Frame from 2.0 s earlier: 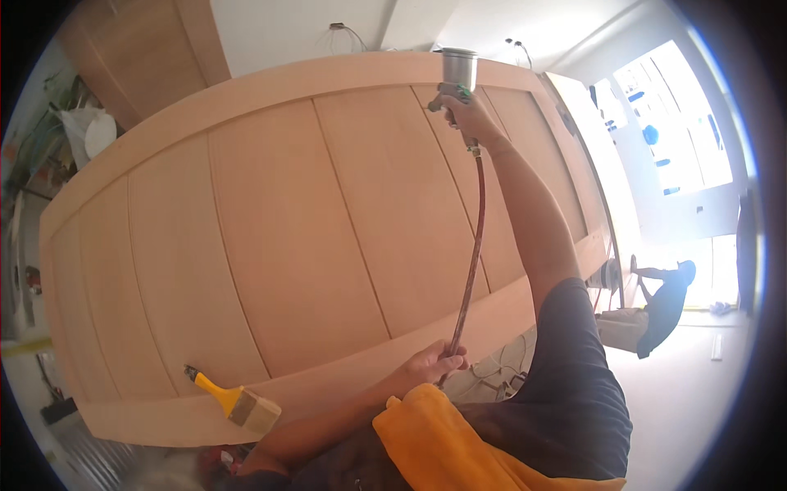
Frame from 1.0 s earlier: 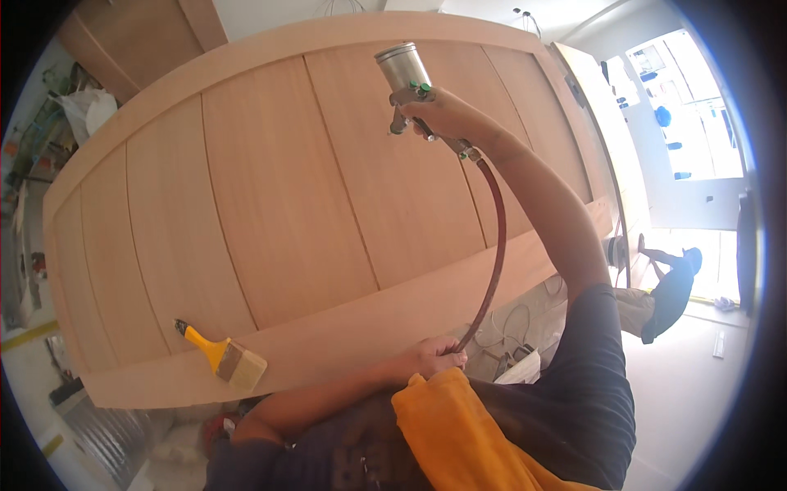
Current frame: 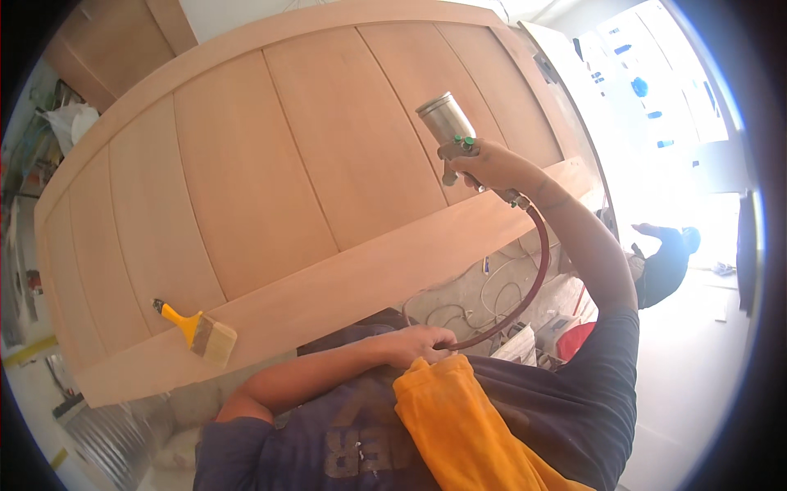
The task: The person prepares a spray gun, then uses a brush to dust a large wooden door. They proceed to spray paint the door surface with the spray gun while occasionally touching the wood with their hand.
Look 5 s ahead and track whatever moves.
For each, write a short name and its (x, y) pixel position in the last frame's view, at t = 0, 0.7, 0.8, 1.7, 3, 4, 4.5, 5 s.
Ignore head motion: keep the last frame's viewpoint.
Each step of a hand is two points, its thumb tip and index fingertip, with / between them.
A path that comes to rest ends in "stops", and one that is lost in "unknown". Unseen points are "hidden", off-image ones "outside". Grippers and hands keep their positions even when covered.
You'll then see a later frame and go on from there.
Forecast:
metal spray gun with cup: (457, 145) (396, 69) (403, 81) (451, 81) (469, 63) (510, 40) (472, 14) (471, 24)
red air hose: (537, 282) (507, 206) (528, 198) (547, 182) (551, 162) (556, 154) (527, 135) (544, 135)
left hand: (456, 357)/(450, 352) (495, 322)/(489, 325) (486, 310)/(484, 308) (361, 82)/(347, 58) (378, 61)/(359, 40) (460, 74)/(443, 51) (439, 53)/(424, 38) (427, 46)/(414, 30)
right hand: (452, 163)/(453, 168) (391, 85)/(392, 93) (401, 95)/(403, 104) (451, 93)/(441, 97) (469, 74)/(461, 77) (504, 45)/(501, 54) (465, 22)/(464, 25) (467, 34)/(471, 42)

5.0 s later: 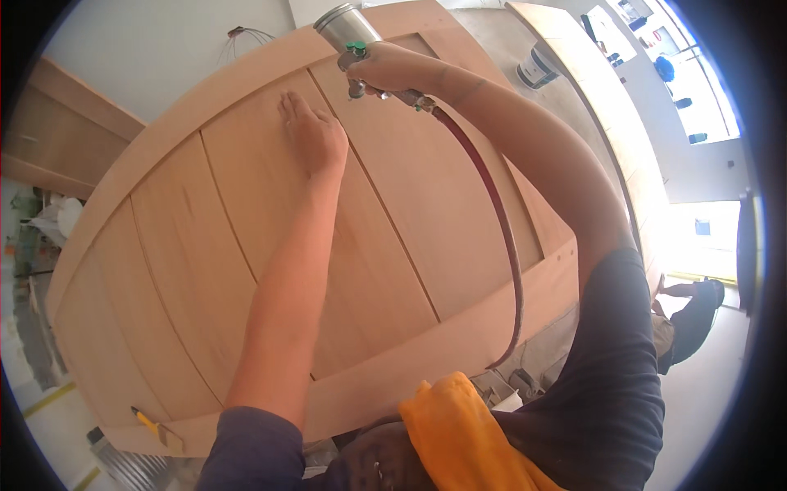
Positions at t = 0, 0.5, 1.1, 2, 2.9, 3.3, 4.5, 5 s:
metal spray gun with cup: (357, 53) (417, 155) (474, 171) (439, 37) (534, 192) (541, 220) (440, 51) (494, 139)
red air hose: (508, 233) (546, 309) (585, 328) (562, 215) (594, 355) (593, 379) (554, 231) (574, 307)
left hand: (310, 110)/(289, 90) (315, 103)/(296, 84) (321, 103)/(304, 86) stops
right hand: (352, 76)/(366, 84) (417, 187)/(409, 173) (473, 196)/(468, 196) (433, 55)/(437, 55) (533, 219)/(525, 198) (537, 244)/(534, 242) (428, 68)/(434, 76) (488, 163)/(490, 169)

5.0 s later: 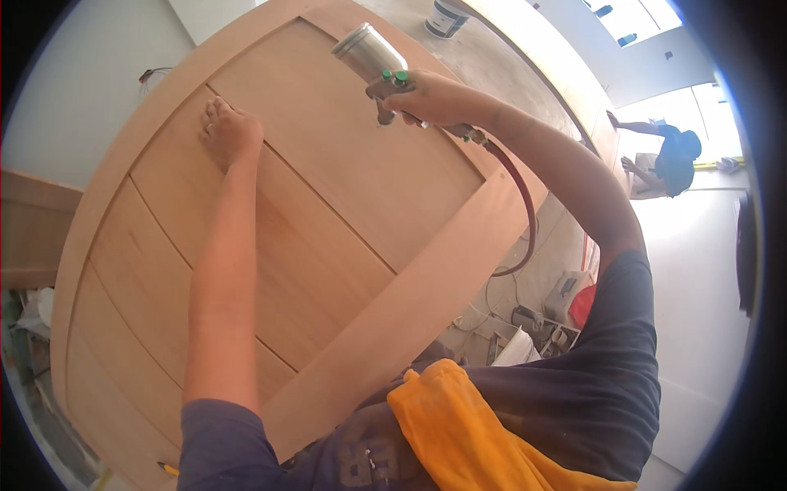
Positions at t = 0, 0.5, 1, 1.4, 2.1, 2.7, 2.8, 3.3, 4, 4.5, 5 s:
metal spray gun with cup: (389, 81) (454, 158) (341, 63) (264, 19) (376, 126) (328, 97) (304, 69) (245, 59) (374, 294) (329, 371) (271, 387)
red air hose: (531, 215) (573, 280) (499, 176) (427, 145) (520, 253) (486, 219) (467, 194) (426, 180) (487, 405) (431, 465) (394, 444)
left hand: (232, 110)/(214, 100) (231, 109)/(215, 99) (237, 110)/(220, 98) (240, 109)/(222, 98) (242, 106)/(223, 94) (247, 134)/(230, 119) (242, 139)/(223, 125) (231, 133)/(213, 119) (351, 285)/(359, 253) (280, 357)/(280, 327) (254, 405)/(231, 382)
right hand: (388, 104)/(396, 111) (456, 187)/(448, 179) (345, 85)/(347, 89) (256, 35)/(257, 38) (381, 152)/(368, 142) (331, 124)/(323, 119) (299, 91)/(296, 90) (242, 79)/(245, 85) (373, 327)/(364, 304) (330, 399)/(319, 371) (279, 410)/(262, 390)

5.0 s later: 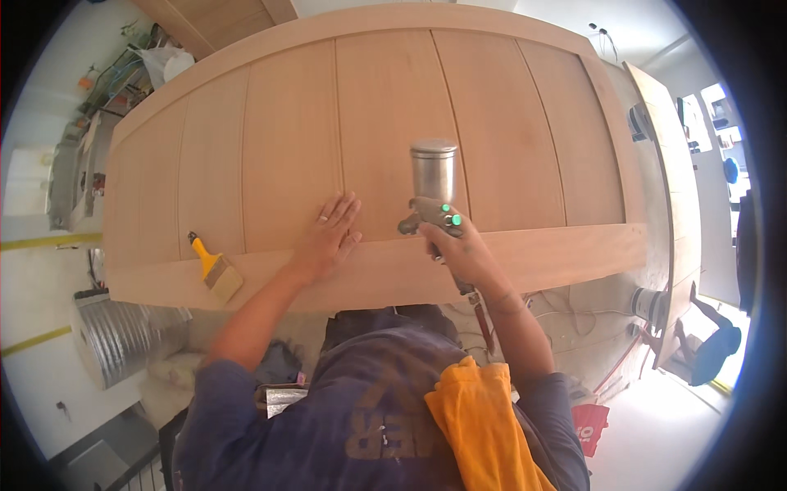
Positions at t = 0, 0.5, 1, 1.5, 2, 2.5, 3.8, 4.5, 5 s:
metal spray gun with cup: (435, 206) (354, 198) (311, 81) (311, 26) (289, 47) (292, 98) (267, 97) (267, 40) (250, 110)
red air hose: (483, 325) (373, 323) (336, 225) (350, 174) (350, 174) (335, 227) (294, 225) (315, 172) (270, 231)
left hand: (358, 235)/(360, 202) (321, 220)/(329, 180) unknown
right hand: (425, 227)/(417, 208) (339, 218)/(346, 197) (298, 96)/(306, 89) (297, 36)/(303, 34) (280, 59)/(290, 64) (282, 115)/(292, 116) (256, 115)/(270, 112) (258, 53)/(265, 56) (239, 126)/(252, 116)

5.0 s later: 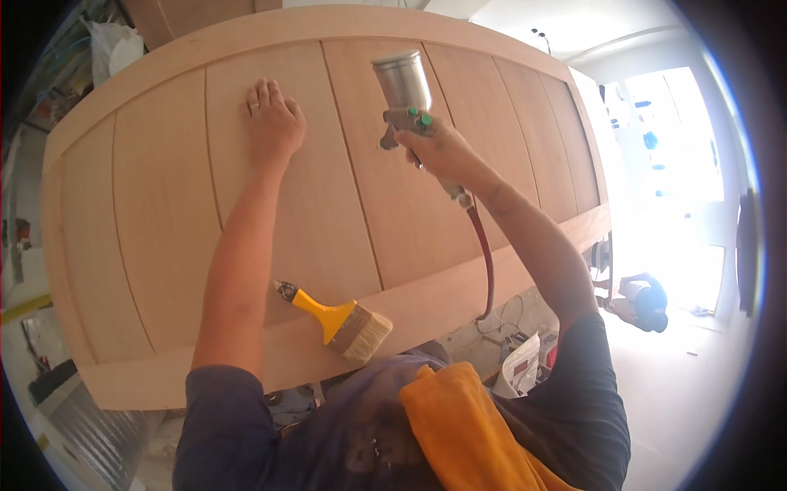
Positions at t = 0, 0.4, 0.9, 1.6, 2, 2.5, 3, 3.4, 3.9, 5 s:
metal spray gun with cup: (408, 115) (424, 187) (411, 220) (363, 36) (356, 33) (384, 142) (399, 238) (401, 263) (390, 259) (356, 74)
yellow-handled paintbrush: (338, 322) (338, 322) (338, 322) (338, 322) (338, 322) (338, 322) (338, 322) (338, 322) (308, 336) (197, 381)
red air hose: (489, 264) (493, 316) (500, 342) (459, 206) (443, 206) (476, 283) (496, 351) (488, 362) (475, 356) (420, 249)
left hand: (286, 99)/(268, 81) (285, 99)/(268, 80) (286, 100)/(269, 80) (290, 102)/(271, 83) (289, 101)/(271, 83) (287, 99)/(270, 80) (301, 108)/(288, 84) (304, 238)/(311, 209) (279, 344)/(280, 319) (111, 187)/(103, 175)
right hand: (400, 134)/(392, 121) (419, 211)/(410, 192) (408, 246)/(396, 226) (353, 51)/(351, 50) (342, 49)/(345, 47) (378, 166)/(369, 151) (398, 266)/(389, 243) (401, 291)/(388, 266) (389, 287)/(377, 264) (342, 85)/(341, 80)

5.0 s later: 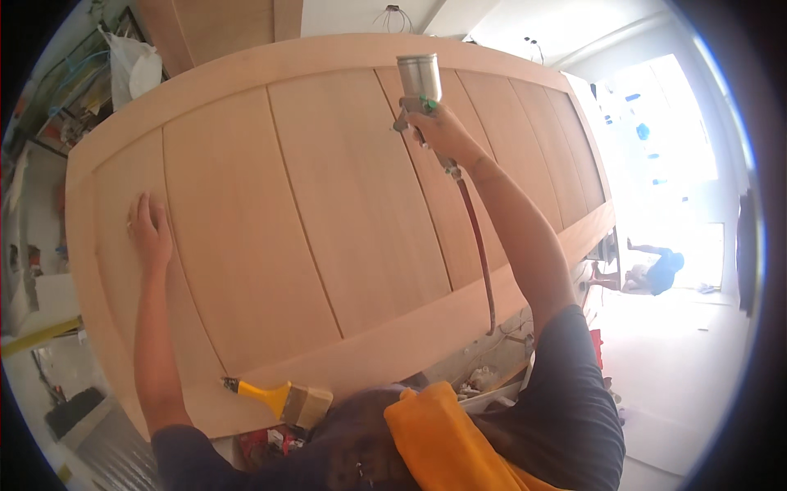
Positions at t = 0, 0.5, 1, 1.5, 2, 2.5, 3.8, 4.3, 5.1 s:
metal spray gun with cup: (421, 106) (394, 53) (414, 103) (447, 214) (426, 217) (404, 79) (373, 141) (398, 235) (367, 174)
red air hose: (482, 255) (462, 216) (492, 252) (503, 326) (501, 332) (474, 244) (478, 278) (487, 347) (462, 309)
left hand: (157, 206)/(145, 193) (161, 197)/(146, 186) (161, 198)/(145, 186) (162, 193)/(146, 181) stops
right hand: (410, 115)/(405, 110) (382, 62)/(380, 59) (405, 118)/(404, 122) (440, 235)/(432, 216) (421, 242)/(410, 223) (392, 91)/(388, 87) (367, 160)/(370, 163) (397, 259)/(389, 240) (360, 197)/(354, 180)

